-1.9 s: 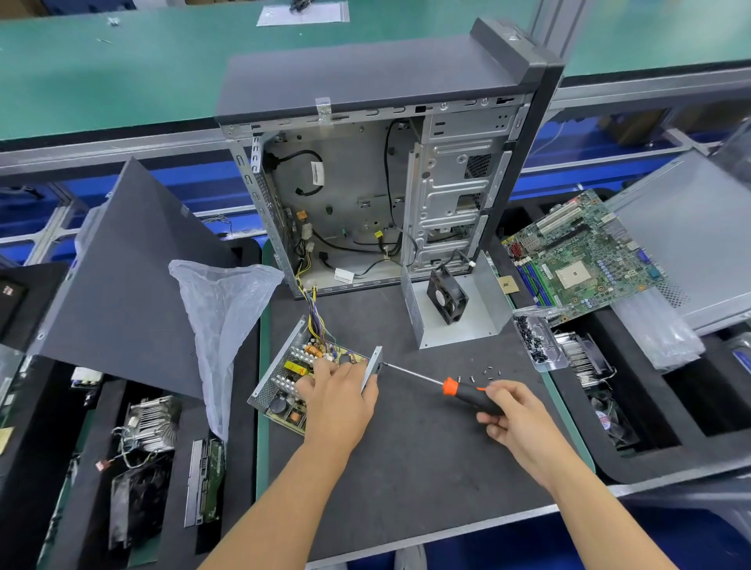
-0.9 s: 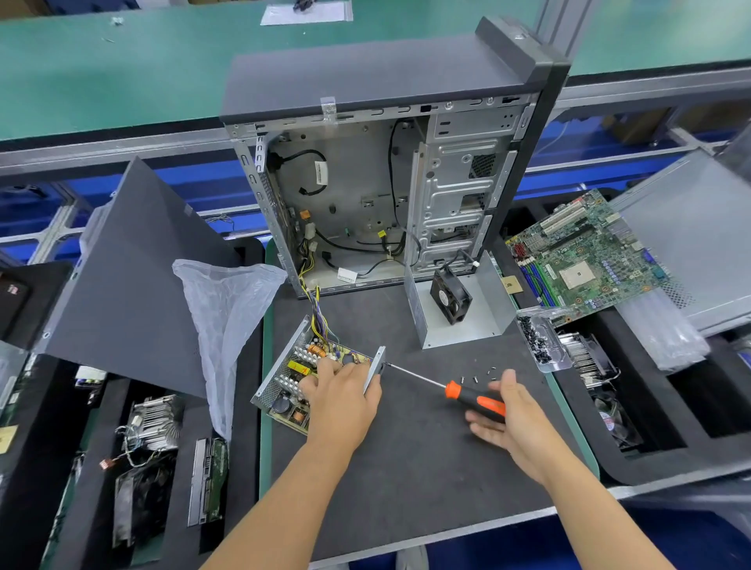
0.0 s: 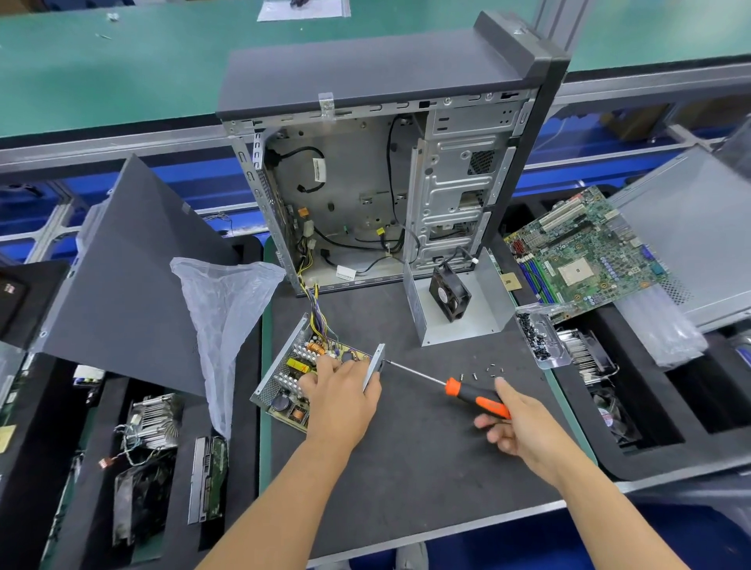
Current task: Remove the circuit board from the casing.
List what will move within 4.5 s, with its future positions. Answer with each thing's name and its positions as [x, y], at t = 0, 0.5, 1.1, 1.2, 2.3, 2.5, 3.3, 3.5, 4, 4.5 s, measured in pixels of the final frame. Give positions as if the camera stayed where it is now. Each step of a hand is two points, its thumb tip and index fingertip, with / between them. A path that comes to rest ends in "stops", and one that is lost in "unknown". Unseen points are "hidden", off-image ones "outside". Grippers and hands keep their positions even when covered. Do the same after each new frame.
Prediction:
orange and black screwdriver: [454, 388] [452, 393] [453, 387] [452, 392] [459, 402] [456, 396] [452, 394] stops
left hand: [370, 368]/[364, 383] [369, 368]/[365, 383] [370, 369]/[364, 383] [370, 368]/[363, 385] [378, 370]/[367, 332] [374, 368]/[375, 329] [370, 369]/[374, 336] stops
right hand: [495, 380]/[477, 399] [485, 383]/[473, 400] [485, 388]/[484, 388] [493, 381]/[481, 397] [487, 397]/[491, 413] [484, 392]/[486, 408] [480, 389]/[478, 405] stops

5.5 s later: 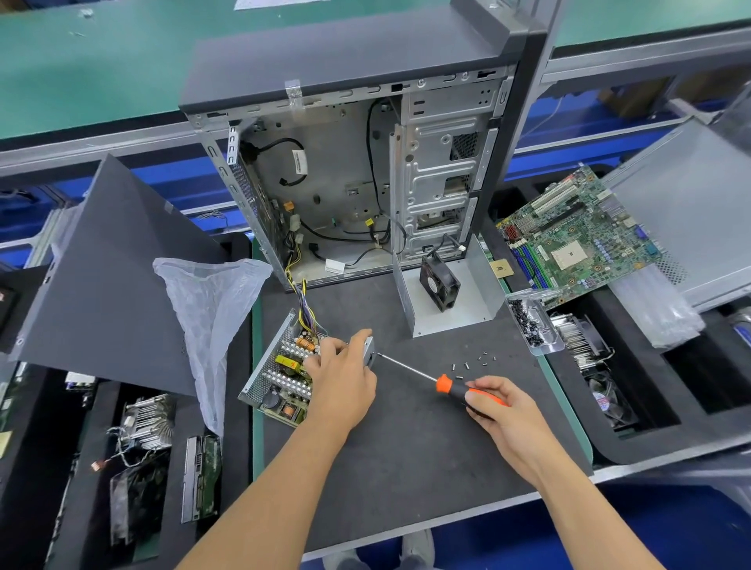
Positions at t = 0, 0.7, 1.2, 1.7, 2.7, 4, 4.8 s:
orange and black screwdriver: [445, 384] [468, 386] [471, 383] [473, 382] [476, 381] [510, 375] [439, 407]
left hand: [362, 364]/[366, 330] [366, 347]/[371, 345] [371, 351]/[375, 345] [370, 347]/[376, 342] [379, 342]/[386, 340] [427, 353]/[433, 349] [356, 381]/[343, 355]
right hand: [467, 397]/[472, 386] [493, 397]/[493, 395] [497, 396]/[496, 396] [498, 394]/[497, 396] [502, 391]/[498, 394] [535, 389]/[527, 392] [460, 404]/[461, 417]

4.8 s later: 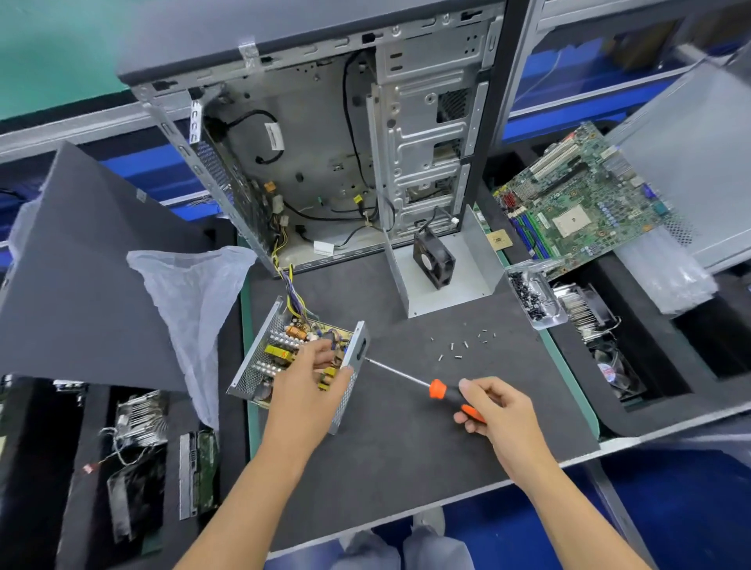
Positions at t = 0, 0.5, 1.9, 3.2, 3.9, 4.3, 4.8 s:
orange and black screwdriver: [438, 389] [431, 390] [432, 385] [298, 430] [178, 475] [76, 515] [37, 530]
open power supply casing with circuit board: [299, 367] [298, 363] [298, 361] [180, 389] [79, 422] outside outside
left hand: [350, 368]/[334, 342] [346, 370]/[345, 335] [345, 370]/[353, 357] [217, 408]/[227, 395] [83, 445]/[95, 435] [8, 469]/[1, 475] outside
right hand: [459, 385]/[461, 398] [454, 383]/[453, 397] [468, 364]/[457, 392] [341, 417]/[323, 440] [210, 472]/[198, 489] [72, 568]/[98, 536] [50, 541]/[39, 567]

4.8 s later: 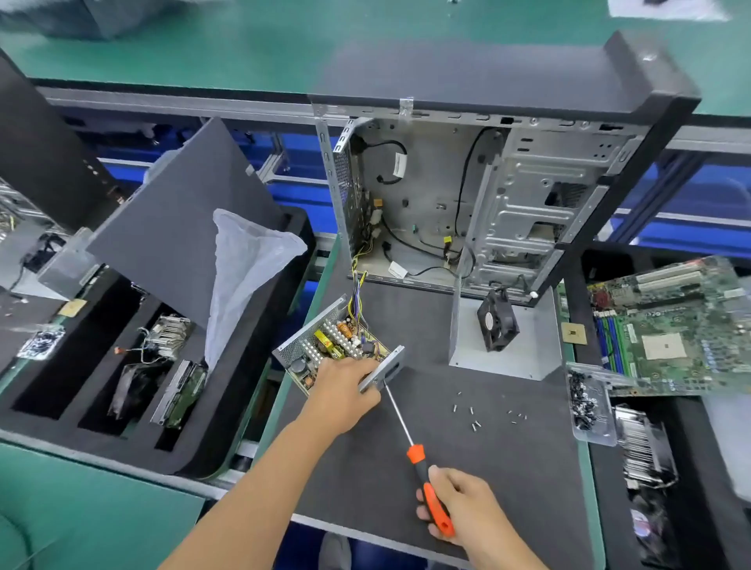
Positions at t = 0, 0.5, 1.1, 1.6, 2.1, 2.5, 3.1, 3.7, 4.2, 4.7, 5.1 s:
orange and black screwdriver: [417, 454] [435, 436] [444, 433] [447, 429] [461, 419] [458, 422] [459, 419] [463, 414] [462, 415] [461, 416] [463, 410]
left hand: [373, 381]/[370, 384] [372, 382]/[366, 383] [372, 379]/[368, 380] [376, 377]/[377, 377] [388, 376]/[393, 373] [384, 374]/[394, 368] [385, 372]/[389, 368] stops
right hand: [431, 471]/[420, 489] [443, 454]/[454, 444] [499, 437]/[466, 451] [466, 454]/[483, 444] [491, 438]/[495, 430] [487, 444]/[492, 434] [493, 435]/[493, 426] [492, 430]/[494, 420] [491, 428]/[495, 421] [508, 417]/[490, 428] [496, 419]/[498, 418]

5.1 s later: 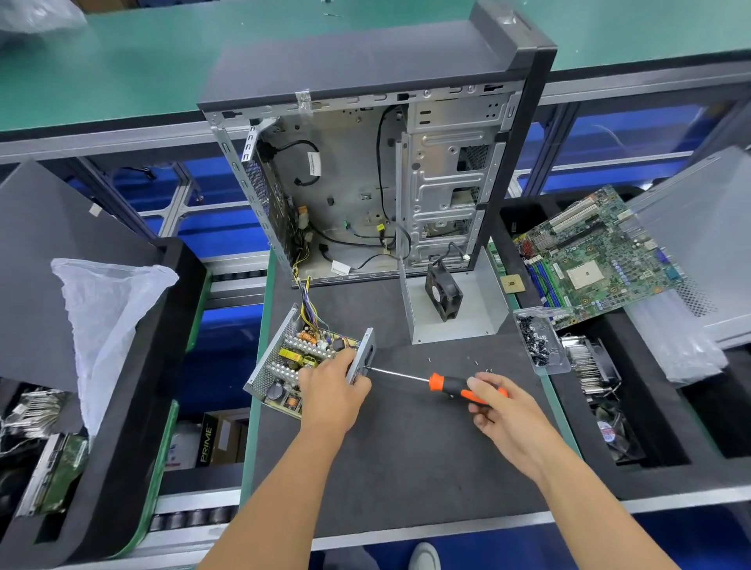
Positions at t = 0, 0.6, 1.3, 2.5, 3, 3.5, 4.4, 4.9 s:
right hand: [467, 380]/[469, 380] [479, 368]/[468, 387] [475, 359]/[462, 383] [464, 396]/[463, 389] [463, 388]/[472, 382] [474, 377]/[462, 398] [482, 369]/[460, 405] [462, 391]/[463, 398]

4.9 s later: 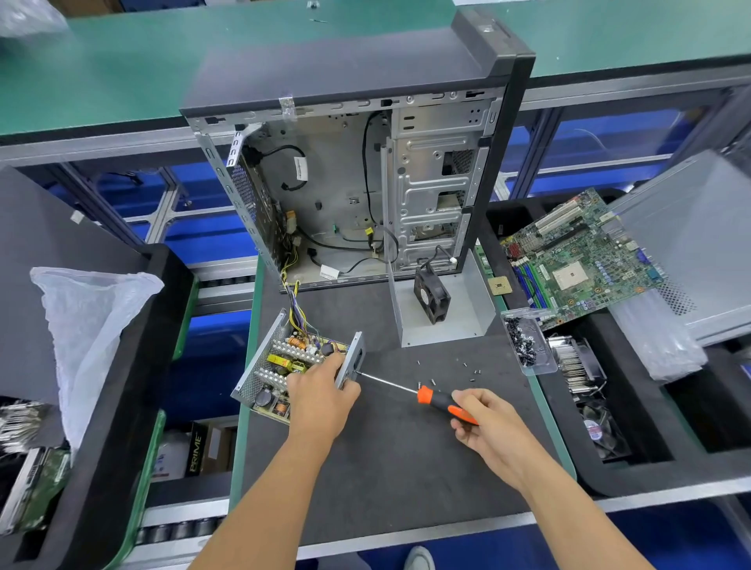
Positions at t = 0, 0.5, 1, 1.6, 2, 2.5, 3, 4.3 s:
orange and black screwdriver: [426, 395] [439, 398] [452, 417] [500, 402] [512, 401] [480, 381] [423, 325] [380, 313]
open power supply casing with circuit board: [297, 369] [297, 370] [299, 373] [299, 373] [299, 373] [299, 370] [318, 372] [352, 364]
left hand: [344, 374]/[344, 367] [347, 375]/[346, 360] [379, 399]/[381, 394] [429, 366]/[424, 366] [434, 359]/[420, 356] [364, 381]/[341, 370] [374, 399]/[370, 376] [340, 353]/[345, 347]
right hand: [452, 393]/[452, 401] [462, 399]/[463, 406] [479, 412]/[477, 425] [526, 407]/[520, 415] [539, 411]/[533, 422] [513, 398]/[511, 393] [462, 300]/[455, 312] [377, 291]/[407, 293]

